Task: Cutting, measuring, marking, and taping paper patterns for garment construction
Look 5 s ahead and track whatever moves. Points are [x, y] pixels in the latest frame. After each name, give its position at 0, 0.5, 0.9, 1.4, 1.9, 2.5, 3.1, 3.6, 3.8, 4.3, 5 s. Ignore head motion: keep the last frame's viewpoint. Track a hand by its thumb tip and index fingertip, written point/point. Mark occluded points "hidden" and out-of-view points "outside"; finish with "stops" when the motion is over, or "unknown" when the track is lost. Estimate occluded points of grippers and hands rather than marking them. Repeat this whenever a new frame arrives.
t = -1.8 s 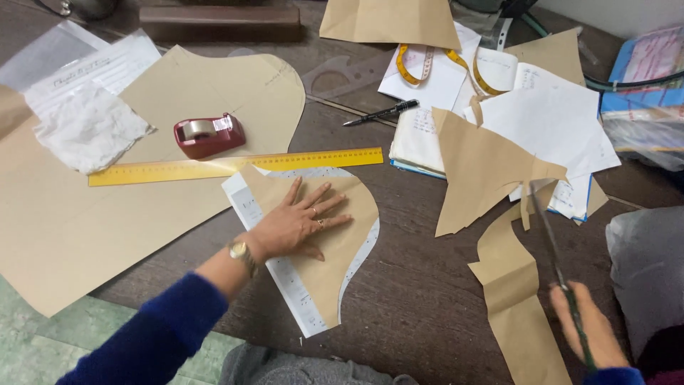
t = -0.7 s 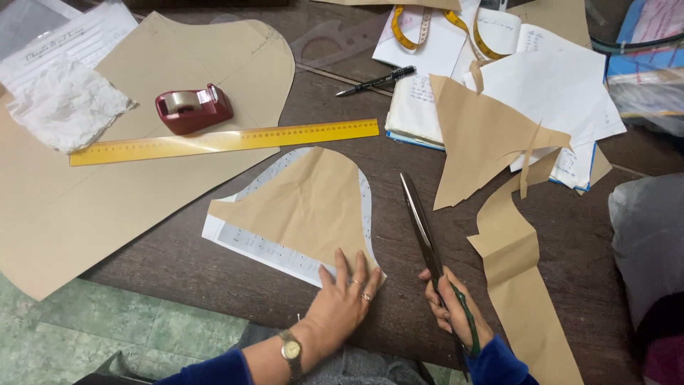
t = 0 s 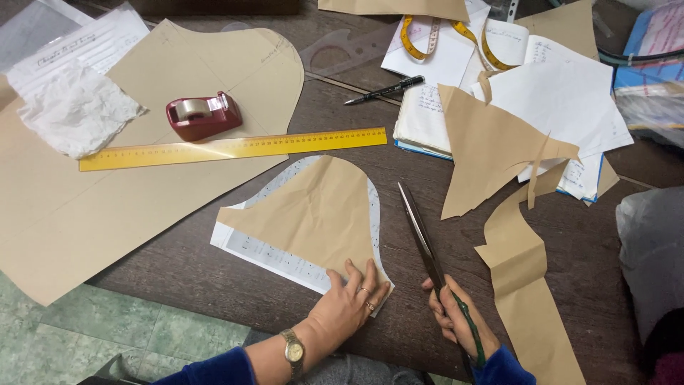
brown and white paper sleeve pattern: [309, 219] [308, 220] [308, 219] [308, 222] [307, 218] [308, 223] [320, 226] [323, 275] [324, 281] [332, 266] [314, 290]
large green-handled scissors: [433, 267] [427, 259] [430, 265] [410, 252] [411, 262] [417, 269] [421, 269] [455, 254] [460, 262] [449, 288] [434, 298]
left hand: [368, 306]/[389, 282] [371, 308]/[390, 285] [368, 309]/[396, 290] [352, 300]/[375, 267] [336, 284]/[366, 262] [336, 291]/[370, 274] [338, 181]/[316, 144] [359, 207]/[349, 178] [351, 238]/[351, 195] [349, 229]/[336, 223] [328, 251]/[322, 244]
right hand: [441, 283]/[419, 288] [436, 272]/[417, 279] [437, 276]/[419, 285] [426, 264]/[394, 270] [421, 273]/[401, 284] [435, 277]/[407, 292] [424, 288]/[417, 289] [446, 281]/[463, 262] [452, 291]/[467, 272] [440, 322]/[470, 286] [422, 335]/[465, 296]

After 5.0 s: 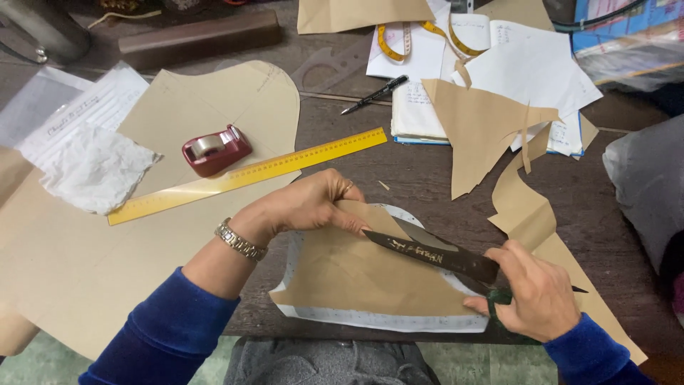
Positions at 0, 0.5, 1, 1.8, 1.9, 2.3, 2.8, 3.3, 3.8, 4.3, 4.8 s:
brown and white paper sleeve pattern: [363, 273] [379, 259] [384, 247] [378, 150] [380, 163] [374, 194] [274, 251] [304, 257] [309, 263] [295, 184] [301, 182]
large green-handled scissors: [465, 264] [480, 243] [496, 233] [486, 221] [484, 225] [480, 223] [484, 205] [478, 189] stops
left hand: [368, 235]/[361, 231] [396, 222]/[396, 217] [414, 217]/[386, 217] [345, 150]/[346, 152] [345, 151]/[345, 164] [346, 152]/[352, 168] [284, 182]/[275, 196] [339, 198]/[337, 192] [345, 200]/[345, 200] [372, 221]/[380, 199] [357, 282]/[355, 262]
right hand: [462, 300]/[492, 256] [477, 283]/[495, 239] [499, 266]/[520, 241] [489, 250]/[492, 241] [484, 250]/[487, 243] [481, 249]/[484, 244] [475, 237]/[494, 222] [476, 217]/[491, 192] stops

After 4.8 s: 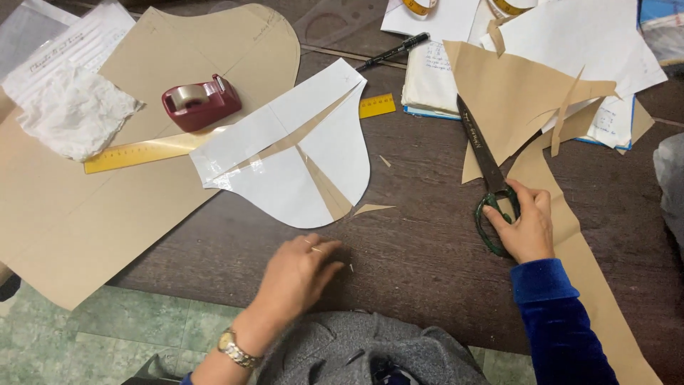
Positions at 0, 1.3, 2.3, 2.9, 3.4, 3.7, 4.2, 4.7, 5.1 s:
brown and white paper sleeve pattern: [296, 150] [296, 150] [292, 151] [241, 185] [287, 190] [234, 225] [232, 231] [359, 217] [374, 234]
left hand: [339, 265]/[339, 244] [202, 153]/[185, 132] [212, 173]/[220, 173] [128, 199]/[212, 147] [285, 111]/[310, 65] [270, 169]/[267, 131] [228, 193]/[226, 176] [265, 139]/[258, 112] [214, 126]/[191, 83]
right hand: [488, 207]/[508, 180] [400, 227]/[391, 221] [363, 217]/[358, 206] [365, 212]/[360, 163] [400, 177]/[395, 171] [327, 215]/[322, 187] [320, 191]/[331, 153] [408, 158]/[435, 131] [212, 77]/[202, 65]

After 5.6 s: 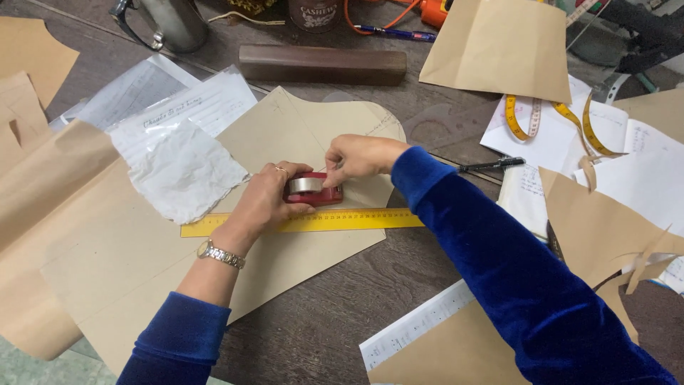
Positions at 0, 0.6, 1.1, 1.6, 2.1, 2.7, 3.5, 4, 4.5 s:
brown and white paper sleeve pattern: [460, 348] [460, 348] [447, 335] [430, 331] stops
strip of clear tape: hidden [387, 161] [470, 307] [443, 351] [380, 352] [381, 333] [370, 302] stops
left hand: [310, 212]/[308, 169] [307, 209]/[314, 168] [363, 339]/[384, 311] [437, 342]/[441, 330] [367, 359]/[368, 341] [363, 335]/[360, 326] [351, 304]/[343, 293] stops
right hand: [323, 184]/[332, 183] [400, 156]/[404, 156] [481, 295]/[474, 303] [450, 362]/[444, 365] [399, 364]/[394, 352] [402, 342]/[396, 305] [396, 301]/[395, 275] [391, 297]/[393, 278] [391, 296]/[395, 281]

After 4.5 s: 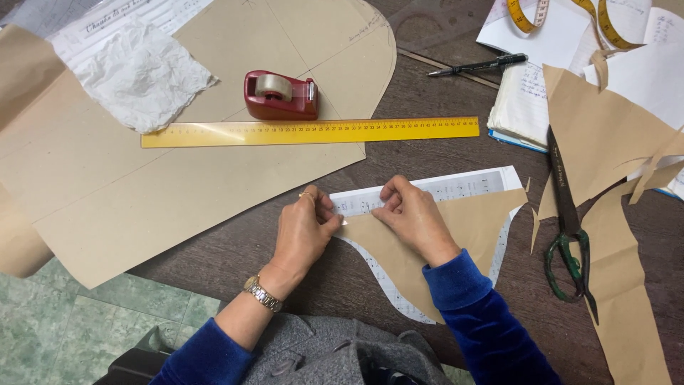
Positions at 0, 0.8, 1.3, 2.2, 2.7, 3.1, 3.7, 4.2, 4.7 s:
strip of clear tape: hidden hidden hidden [354, 82] [399, 173] [411, 187] [390, 239] [410, 214] [409, 208]
left hand: [338, 222]/[330, 211] [311, 240]/[335, 214] [275, 128]/[278, 80] [278, 128]/[277, 71] [406, 193]/[393, 149] [401, 182]/[396, 178] [369, 241]/[365, 234] [392, 216]/[386, 216] [389, 213]/[377, 192]
right hand: [380, 213]/[384, 198] [390, 205]/[404, 200] [287, 97]/[294, 92] [375, 81]/[380, 83] [404, 163]/[430, 163] [428, 193]/[435, 187] [410, 244]/[405, 231] [432, 216]/[430, 207] [431, 208]/[431, 180]

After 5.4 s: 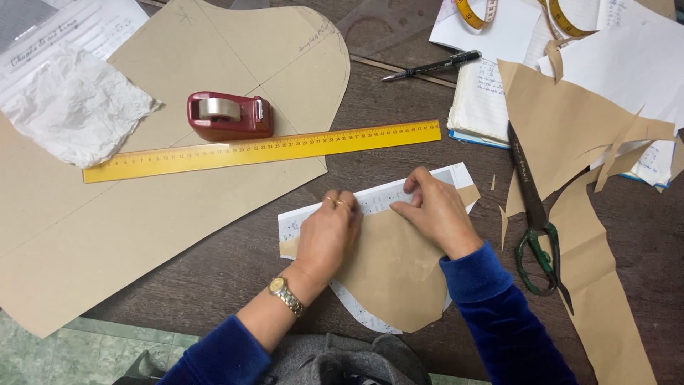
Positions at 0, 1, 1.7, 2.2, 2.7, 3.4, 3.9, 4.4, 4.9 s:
strip of clear tape: hidden hidden [308, 103] [419, 210] [431, 250] [462, 197] [458, 192] [448, 192] [445, 192]
left hand: [356, 218]/[352, 211] [234, 143]/[228, 91] [225, 139]/[231, 89] [407, 203]/[402, 193] [415, 250]/[414, 249] [445, 206]/[437, 202] [438, 199]/[425, 179] [427, 200]/[424, 191] [426, 201]/[425, 196]
right hand: [397, 208]/[406, 192] [245, 114]/[258, 109] [327, 104]/[338, 104] [432, 227]/[440, 222] [447, 253]/[452, 255] [486, 196]/[485, 190] [479, 186]/[479, 183] [469, 189]/[467, 182] [466, 187]/[466, 181]

